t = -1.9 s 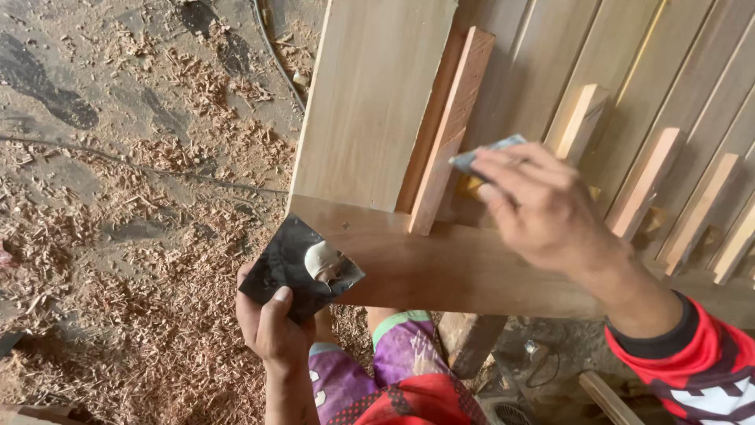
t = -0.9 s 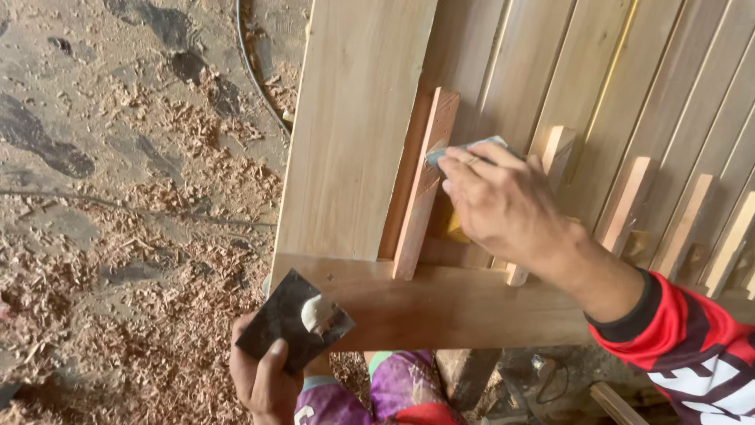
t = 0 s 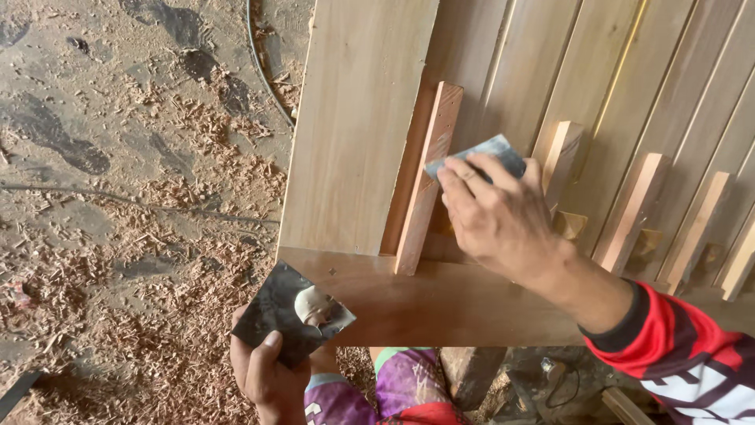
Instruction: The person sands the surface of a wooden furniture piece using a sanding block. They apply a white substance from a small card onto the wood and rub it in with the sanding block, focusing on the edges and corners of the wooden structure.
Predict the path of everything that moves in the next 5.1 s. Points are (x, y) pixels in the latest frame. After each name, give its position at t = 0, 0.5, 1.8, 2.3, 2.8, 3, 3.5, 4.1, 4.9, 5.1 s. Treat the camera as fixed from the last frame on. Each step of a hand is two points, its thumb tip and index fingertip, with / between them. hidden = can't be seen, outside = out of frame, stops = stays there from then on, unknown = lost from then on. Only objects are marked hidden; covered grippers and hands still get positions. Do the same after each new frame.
square metal plate with a blob of putty: (291, 315) (316, 327) (320, 314) (349, 282) (425, 355) (437, 389) (456, 376) (459, 259) (476, 241) (478, 240)
thin gray metal putty scraper: (478, 164) (453, 122) (454, 105) (467, 268) (508, 381) (520, 403) (507, 391) (509, 411) (537, 316) (541, 317)
left hand: (267, 339)/(270, 302) (280, 324)/(298, 284) (281, 319)/(298, 275) (322, 297)/(319, 249) (401, 374)/(400, 328) (414, 399)/(414, 348) (443, 386)/(448, 341) (452, 254)/(465, 239) (471, 216)/(476, 220) (470, 218)/(477, 221)
right hand: (449, 197)/(446, 170) (430, 166)/(419, 141) (427, 135)/(422, 114) (483, 268)/(453, 239) (503, 412)/(484, 370) (535, 424)/(520, 386) (512, 421)/(503, 392) (530, 416)/(512, 392) (537, 321)/(543, 304) (536, 325)/(542, 307)

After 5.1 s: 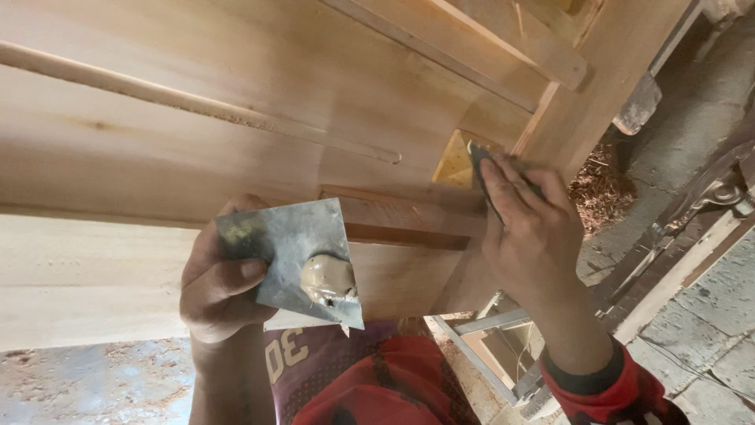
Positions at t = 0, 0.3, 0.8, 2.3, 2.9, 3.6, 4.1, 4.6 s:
square metal plate with a blob of putty: (295, 260) (287, 256) (286, 254) (278, 235) (262, 236) (262, 242) (193, 265) (239, 370)
thin gray metal putty scraper: (495, 181) (493, 171) (482, 179) (504, 160) (502, 157) (490, 173) (463, 264) (276, 250)
left hand: (244, 270)/(265, 232) (237, 265)/(259, 232) (232, 263)/(255, 228) (223, 252)/(249, 209) (211, 261)/(226, 212) (209, 274)/(223, 216) (155, 304)/(159, 254) (226, 404)/(219, 375)
right hand: (496, 199)/(486, 164) (500, 188)/(486, 157) (494, 193)/(479, 166) (489, 205)/(470, 187) (497, 198)/(468, 183) (515, 211)/(478, 195) (490, 296)/(449, 262) (287, 290)/(253, 266)

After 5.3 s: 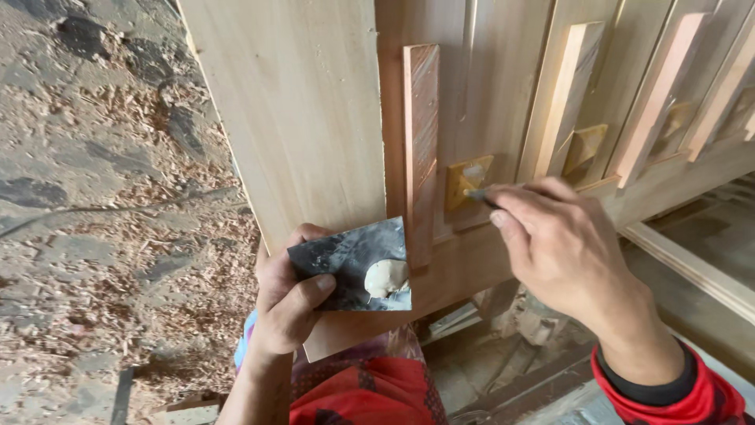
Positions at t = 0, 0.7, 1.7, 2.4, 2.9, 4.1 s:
square metal plate with a blob of putty: (355, 267) (302, 222) (298, 223) (278, 204) (284, 205) (423, 245)
thin gray metal putty scraper: (495, 197) (513, 143) (544, 176) (528, 177) (527, 173) (496, 257)
left hand: (324, 283)/(342, 245) (277, 263)/(272, 226) (268, 259)/(271, 221) (256, 242)/(259, 200) (257, 251)/(258, 214) (407, 262)/(401, 201)
right hand: (496, 215)/(492, 195) (490, 198)/(476, 179) (514, 226)/(506, 212) (498, 225)/(489, 202) (496, 222)/(485, 200) (491, 292)/(493, 244)

